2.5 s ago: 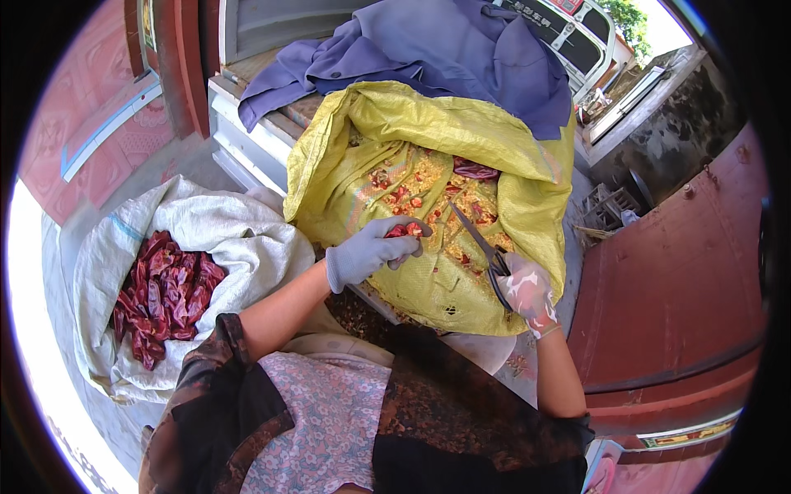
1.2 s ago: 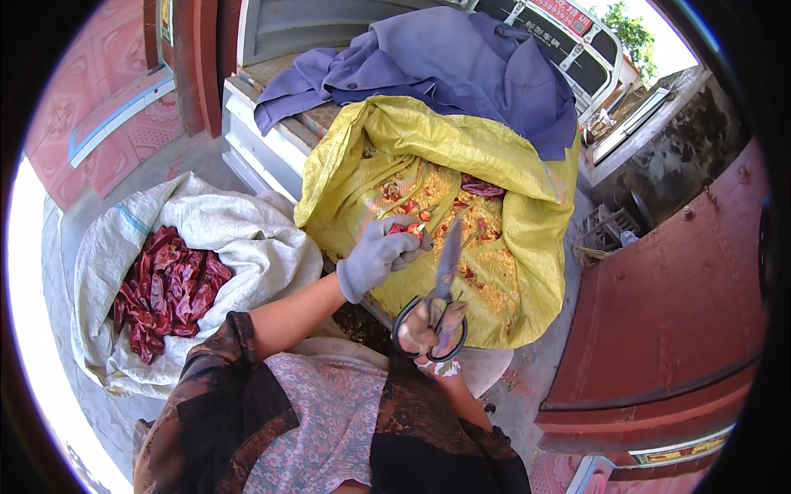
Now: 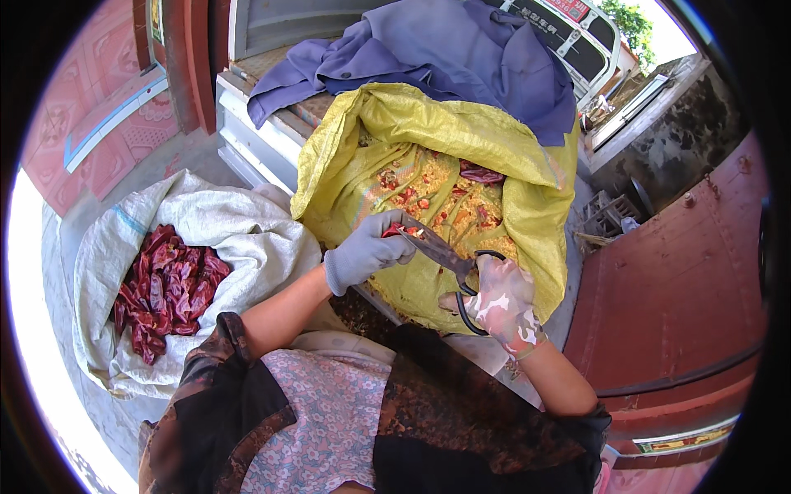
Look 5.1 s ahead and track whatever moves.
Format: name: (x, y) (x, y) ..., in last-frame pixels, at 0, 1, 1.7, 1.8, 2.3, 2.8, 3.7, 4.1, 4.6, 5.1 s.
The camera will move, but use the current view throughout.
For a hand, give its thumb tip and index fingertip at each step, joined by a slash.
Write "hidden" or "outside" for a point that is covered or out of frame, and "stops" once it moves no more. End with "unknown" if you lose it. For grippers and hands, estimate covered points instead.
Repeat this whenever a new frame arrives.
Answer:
black-handled scissors: (460, 267) (469, 287) (457, 280) (455, 275) (442, 280) (441, 285) (453, 285) (448, 282) (446, 276) (434, 284)
bunch of dried red chilies: (400, 231) (398, 225) (394, 225) (393, 222) (388, 218) (392, 221) (385, 227) (383, 225) (381, 227) (381, 219)
left hand: (411, 247)/(417, 238) (410, 235)/(409, 224) (398, 226)/(397, 212) (396, 224)/(394, 212) (396, 223)/(389, 216) (401, 234)/(399, 229) (398, 233)/(393, 223) (395, 230)/(391, 222) (394, 229)/(387, 223) (399, 223)/(388, 221)
right hand: (444, 308)/(482, 277) (450, 317)/(487, 302) (435, 308)/(476, 298) (433, 304)/(475, 294) (420, 296)/(448, 301) (443, 304)/(419, 317) (432, 314)/(475, 302) (429, 313)/(471, 300) (428, 300)/(468, 293) (416, 299)/(426, 306)

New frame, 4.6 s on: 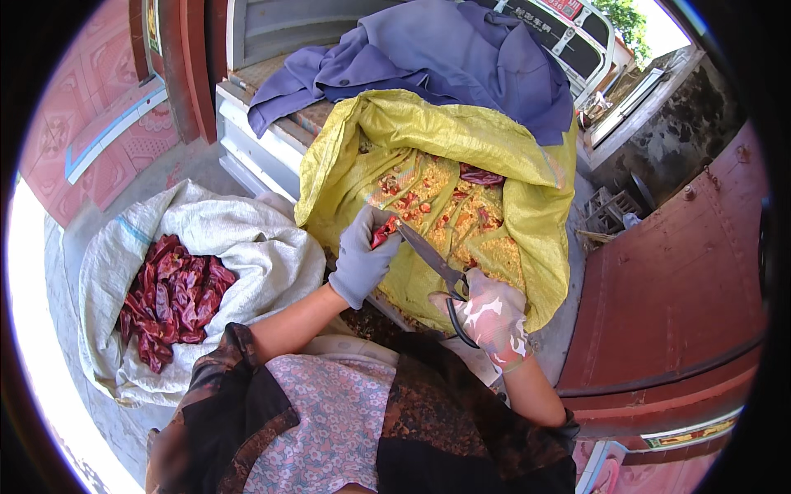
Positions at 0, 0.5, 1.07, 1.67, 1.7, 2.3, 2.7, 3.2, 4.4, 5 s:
black-handled scissors: (449, 277) (437, 285) (444, 277) (445, 279) (445, 279) (449, 275) (510, 242) stops
bunch of dried red chilies: (384, 231) (384, 222) (383, 228) (384, 231) (384, 231) (385, 230) (389, 230) (399, 250) (400, 237) (401, 245)
left hand: (397, 232)/(390, 226) (402, 226)/(391, 224) (403, 241)/(397, 230) (398, 237)/(392, 227) (397, 237)/(392, 227) (401, 237)/(393, 229) (405, 239)/(400, 230) (411, 262)/(420, 253) (425, 262)/(424, 229) (424, 263)/(421, 261)
right hand: (433, 301)/(472, 293) (421, 301)/(431, 307) (432, 302)/(428, 302) (426, 309)/(465, 296) (426, 308)/(464, 295) (435, 294)/(452, 301) (507, 258)/(525, 255) (489, 170)/(487, 156) (427, 245)/(427, 218) (432, 226)/(424, 227)

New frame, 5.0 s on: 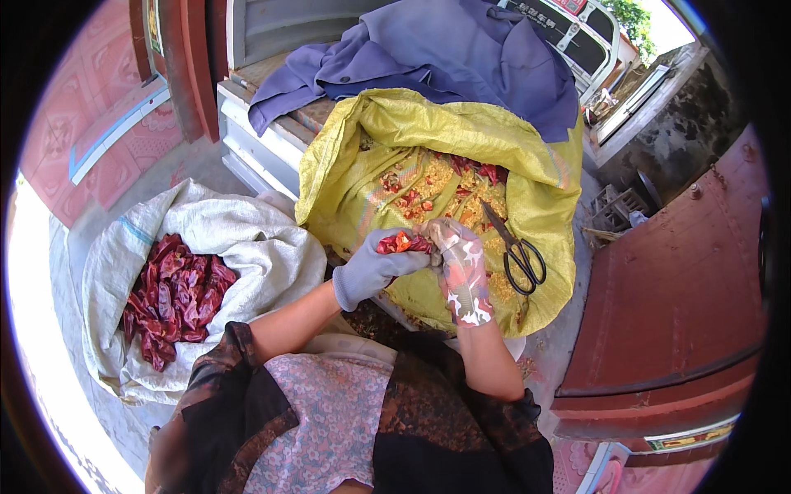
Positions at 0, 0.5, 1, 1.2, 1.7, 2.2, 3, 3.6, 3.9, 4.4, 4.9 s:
bunch of dried red chilies: (402, 245) (374, 241) (377, 247) (365, 234) (392, 223) (401, 223) (403, 243) (408, 242) (418, 252) (415, 269) (420, 266)
dried red chili: hidden hidden hidden (465, 178) (468, 200) (479, 195) stops
left hand: (425, 263)/(422, 261) (392, 254)/(401, 242) (389, 263)/(398, 249) (375, 246)/(389, 236) (406, 228)/(427, 221) (418, 240)/(416, 215) (428, 261)/(429, 252) (430, 260)/(439, 249) (440, 268)/(441, 247) (428, 268)/(439, 241) (443, 288)/(453, 288)
right hand: (434, 225)/(426, 226) (443, 236)/(438, 237) (481, 163)/(486, 160) (475, 191)/(480, 185) (471, 228)/(478, 220) (445, 250)/(452, 233) (440, 239)/(438, 238) (450, 240)/(435, 235) (464, 236)/(460, 233) (439, 250)/(448, 264) (451, 277)/(457, 282)

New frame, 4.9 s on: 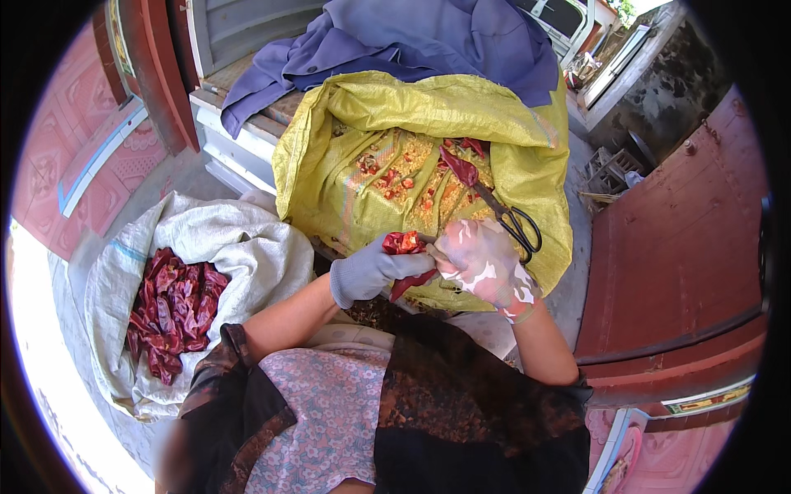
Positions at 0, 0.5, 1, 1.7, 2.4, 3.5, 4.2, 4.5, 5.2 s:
bunch of dried red chilies: (404, 246) (406, 259) (411, 271) (414, 262) (376, 225) (377, 220) (153, 299) hidden hidden
dried red chili: (461, 167) (461, 167) (461, 167) (461, 167) (461, 167) (400, 238) hidden hidden hidden
bunch of dried red chilies: hidden hidden hidden hidden hidden hidden (465, 151) (473, 164) (388, 201)
left hand: (431, 266)/(441, 265) (429, 274)/(425, 259) (426, 269)/(429, 252) (419, 254)/(426, 237) (399, 233)/(402, 232) (398, 236)/(402, 219) (158, 317)/(137, 301) (151, 292)/(128, 264) (400, 209)/(407, 208)
right hand: (438, 254)/(445, 258) (436, 241)/(438, 254) (452, 238)/(442, 252) (449, 225)/(436, 240) (450, 230)/(447, 227) (471, 156)/(478, 146) (476, 154)/(472, 144) (484, 170)/(478, 149) (412, 229)/(423, 196)

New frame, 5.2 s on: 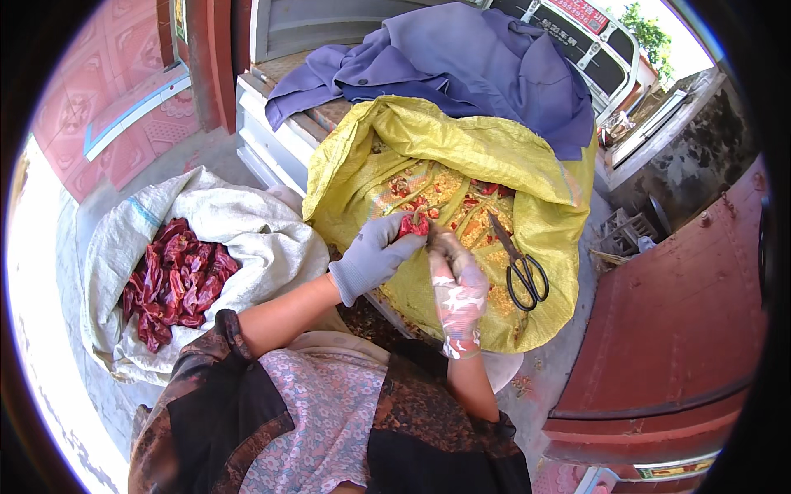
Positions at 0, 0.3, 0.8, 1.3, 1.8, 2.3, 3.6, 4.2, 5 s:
bunch of dried red chilies: (413, 226) (419, 237) (433, 262) (463, 245) (459, 236) (455, 241) (430, 262) (422, 240) (431, 260)
left hand: (423, 237)/(429, 237) (429, 252)/(431, 237) (441, 281)/(439, 270) (465, 264)/(462, 260) (464, 254)/(459, 254) (458, 262)/(453, 260) (442, 273)/(445, 276) (442, 249)/(446, 248) (440, 270)/(444, 245)
right hand: (430, 257)/(447, 228) (427, 240)/(439, 213) (446, 263)/(448, 253) (488, 236)/(465, 227) (474, 226)/(478, 219) (472, 212)/(461, 218) (475, 177)/(483, 159) (457, 253)/(472, 219) (457, 256)/(461, 241)

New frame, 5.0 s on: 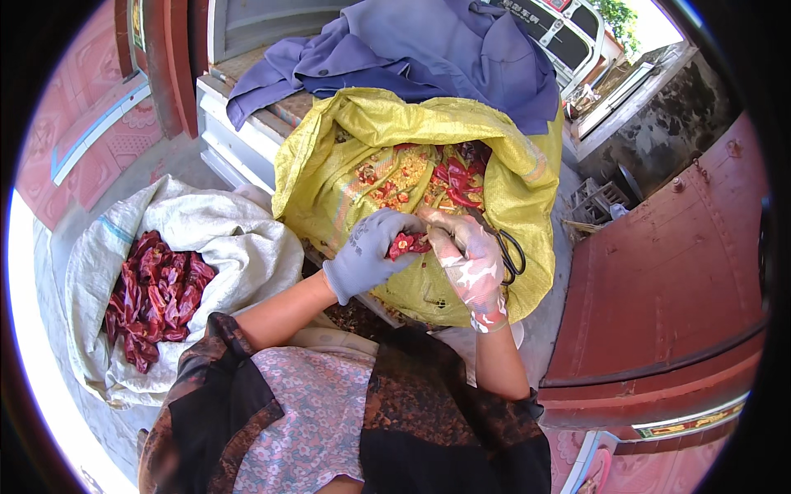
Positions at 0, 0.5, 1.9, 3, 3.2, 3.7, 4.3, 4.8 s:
bunch of dried red chilies: (405, 245) (397, 243) (399, 246) (384, 215) (377, 212) (384, 226) (389, 227) (373, 215)
left hand: (415, 254)/(416, 228) (411, 257)/(404, 235) (417, 264)/(413, 256) (409, 227)/(406, 222) (403, 227)/(399, 207) (412, 238)/(418, 229) (412, 243)/(414, 232) (392, 229)/(397, 221)
right hand: (431, 238)/(434, 222) (428, 245)/(426, 228) (441, 226)/(434, 224) (420, 241)/(431, 239) (402, 251)/(417, 243) (414, 230)/(410, 219) (425, 218)/(416, 217) (427, 232)/(427, 232)

